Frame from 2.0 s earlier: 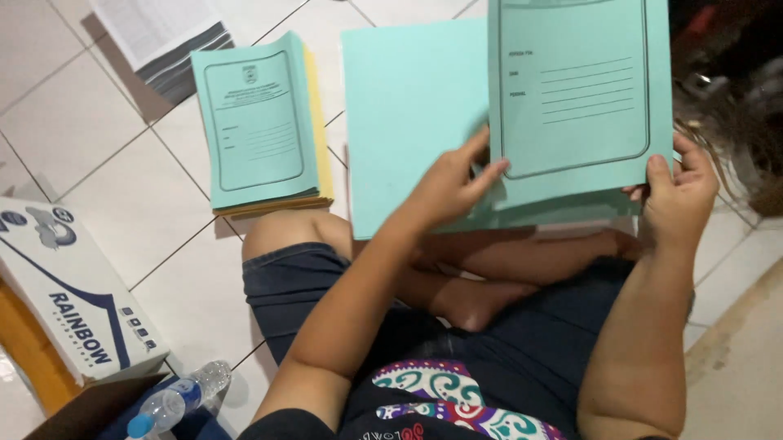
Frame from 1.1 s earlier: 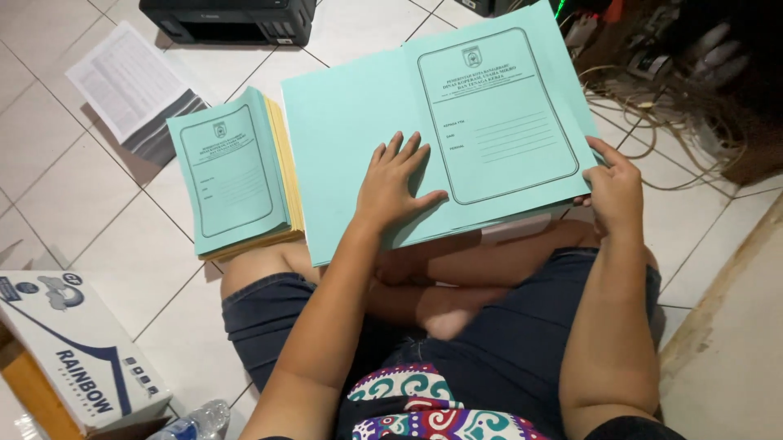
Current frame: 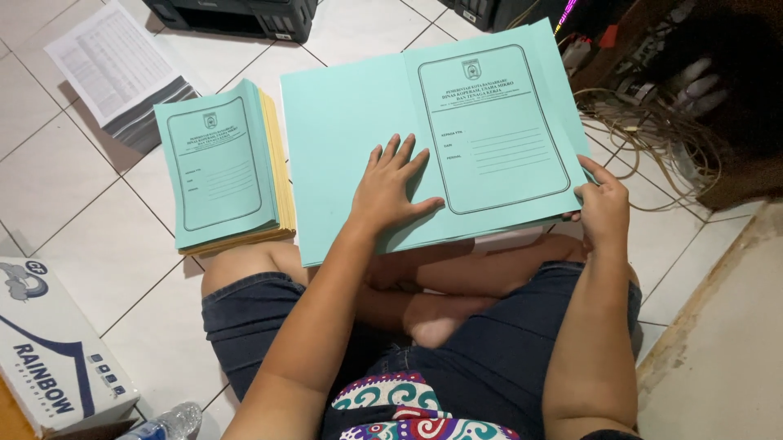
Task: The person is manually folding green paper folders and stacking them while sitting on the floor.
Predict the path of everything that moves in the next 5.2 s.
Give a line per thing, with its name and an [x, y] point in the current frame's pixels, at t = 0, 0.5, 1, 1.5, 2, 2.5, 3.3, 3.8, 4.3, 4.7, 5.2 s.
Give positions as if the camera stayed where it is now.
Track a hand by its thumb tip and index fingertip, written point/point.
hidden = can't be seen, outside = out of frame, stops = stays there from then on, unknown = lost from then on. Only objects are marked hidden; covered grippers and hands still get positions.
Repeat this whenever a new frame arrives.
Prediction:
green paper folder: [495, 128] [493, 129] [492, 130] [490, 132] [471, 126] [411, 150] [420, 152] [418, 157] [406, 153] [407, 166] [403, 161]
left hand: [442, 201]/[428, 152] [440, 205]/[425, 152] [439, 206]/[425, 153] [437, 208]/[425, 154] [418, 186]/[420, 159] [178, 147]/[197, 100] [381, 135]/[386, 106] [375, 137]/[371, 103] [409, 159]/[408, 130] [428, 205]/[417, 173] [392, 79]/[374, 59]
right hand: [583, 192]/[580, 160] [582, 195]/[576, 163] [574, 186]/[578, 167] [566, 191]/[567, 161] [461, 196]/[454, 166] [396, 219]/[405, 180] [396, 156]/[399, 118] [376, 108]/[380, 74] [443, 167]/[463, 138] [449, 172]/[470, 146] [447, 172]/[469, 143]

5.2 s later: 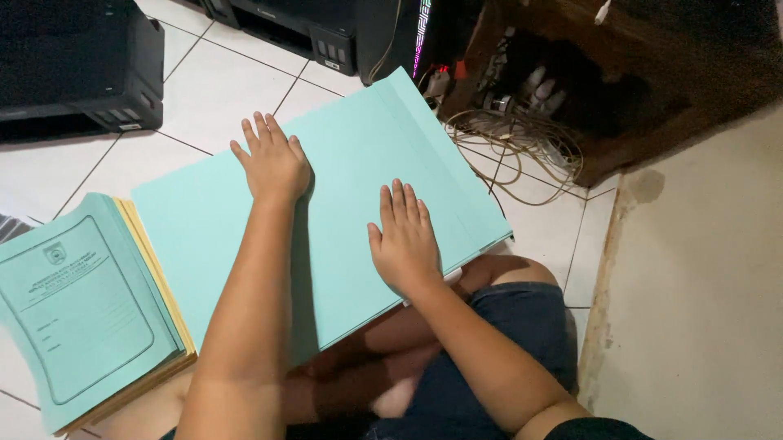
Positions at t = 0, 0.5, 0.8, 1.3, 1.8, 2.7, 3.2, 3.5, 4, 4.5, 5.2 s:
green paper folder: [324, 220] [330, 220] [338, 219] [336, 226] [335, 227] [332, 233] [333, 222] [339, 221] [340, 219] [349, 202] [343, 205]
left hand: [294, 139]/[270, 120] [313, 185]/[289, 162] [337, 220]/[314, 193] [331, 220]/[316, 193] [332, 222]/[315, 195] [336, 218]/[317, 191] [333, 218]/[312, 192] [341, 218]/[321, 191] [340, 216]/[316, 187] [363, 236]/[347, 205] [328, 169]/[316, 140]
right hand: [371, 225]/[386, 191] [372, 225]/[386, 191] [374, 224]/[389, 190] [394, 209]/[415, 175] [425, 201]/[451, 169] [403, 149]/[411, 120] [431, 208]/[440, 173] [411, 162]/[422, 130] [394, 118]/[398, 88] [412, 174]/[425, 140] [448, 161]/[465, 142]

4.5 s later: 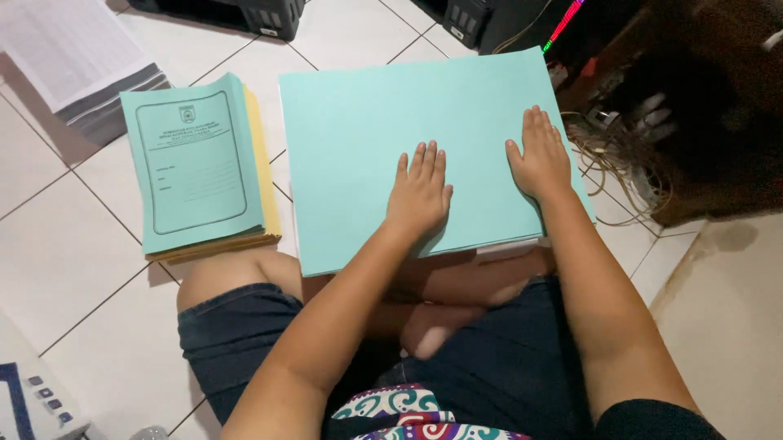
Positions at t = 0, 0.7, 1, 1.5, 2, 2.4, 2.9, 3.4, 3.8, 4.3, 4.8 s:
green paper folder: [428, 159] [419, 162] [425, 164] [426, 171] [438, 179] [432, 161] [411, 171] [416, 166] [450, 152] stops
green paper folder: [193, 165] [193, 165] [193, 165] [193, 165] [193, 165] [193, 165] [193, 165] [193, 165] [193, 165] [172, 166] [172, 171]
left hand: [449, 184]/[440, 153] [432, 116]/[427, 87] [433, 119]/[431, 91] [413, 198]/[407, 167] [427, 204]/[420, 173] [438, 147]/[424, 114] [417, 84]/[402, 56] [429, 226]/[425, 193] [327, 202]/[321, 186] [177, 213]/[150, 215] [161, 213]/[146, 220]
right hand: [509, 141]/[529, 115] [542, 142]/[563, 129] [545, 151]/[569, 144] [426, 183]/[429, 146] [405, 107]/[414, 82] [505, 137]/[527, 110] [500, 171]/[530, 147] [474, 184]/[499, 159] [371, 227]/[385, 190] [222, 233]/[228, 203] [220, 228]/[231, 202]

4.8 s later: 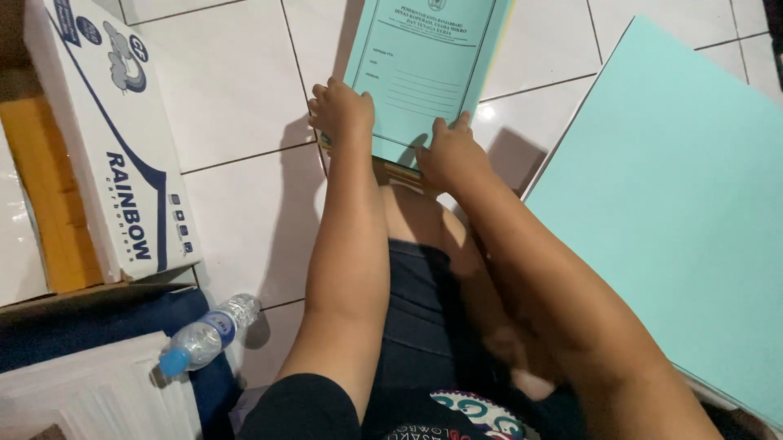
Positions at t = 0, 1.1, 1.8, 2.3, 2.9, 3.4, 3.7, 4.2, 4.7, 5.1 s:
green paper folder: [418, 64] [421, 55] outside outside outside outside outside outside outside outside
left hand: [360, 94]/[341, 91] [342, 89]/[344, 78] [354, 52]/[364, 36] [777, 303]/[773, 277] [720, 272]/[731, 235] [715, 284]/[724, 238] stops
right hand: [424, 152]/[444, 128] [427, 153]/[441, 138] [496, 125]/[540, 63] outside outside outside outside outside outside outside

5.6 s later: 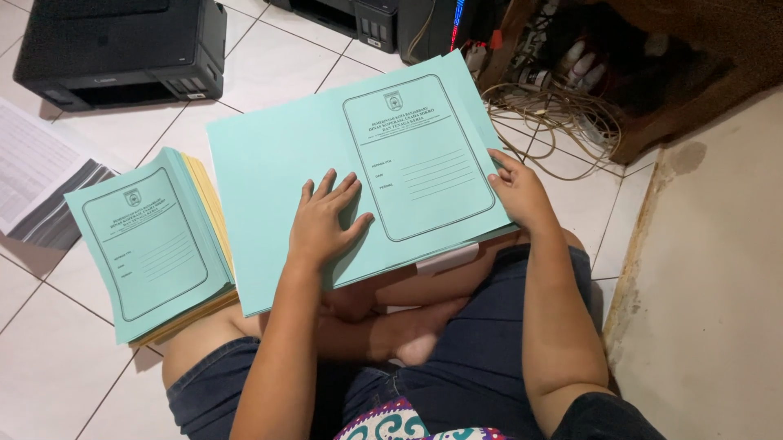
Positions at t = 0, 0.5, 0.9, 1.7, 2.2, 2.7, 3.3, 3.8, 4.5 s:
right hand: [490, 178]/[489, 151] [506, 177]/[503, 153] [501, 175]/[498, 152] [494, 174]/[492, 150] [494, 175]/[495, 155] [487, 175]/[492, 153] [487, 177]/[492, 149] [497, 179]/[492, 154] [489, 184]/[500, 170]

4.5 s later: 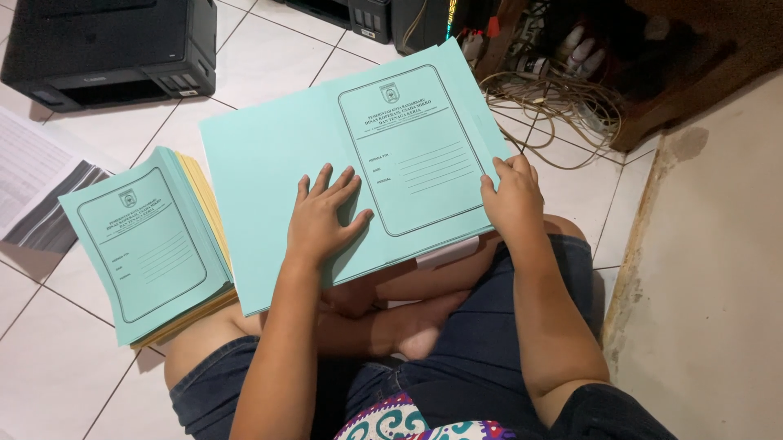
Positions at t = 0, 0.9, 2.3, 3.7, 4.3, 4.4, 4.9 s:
green paper folder: [412, 150] [413, 150] [352, 184] [362, 178] [357, 180] stops
left hand: [372, 211]/[359, 178] [372, 210]/[359, 176] [176, 212]/[163, 187] [330, 174]/[322, 140] [319, 175]/[314, 149] stops
right hand: [487, 178]/[498, 163] [485, 176]/[494, 160] [355, 245]/[342, 209] [321, 133]/[317, 103] [316, 131]/[312, 104] [313, 126]/[310, 100] [319, 145]/[315, 117]

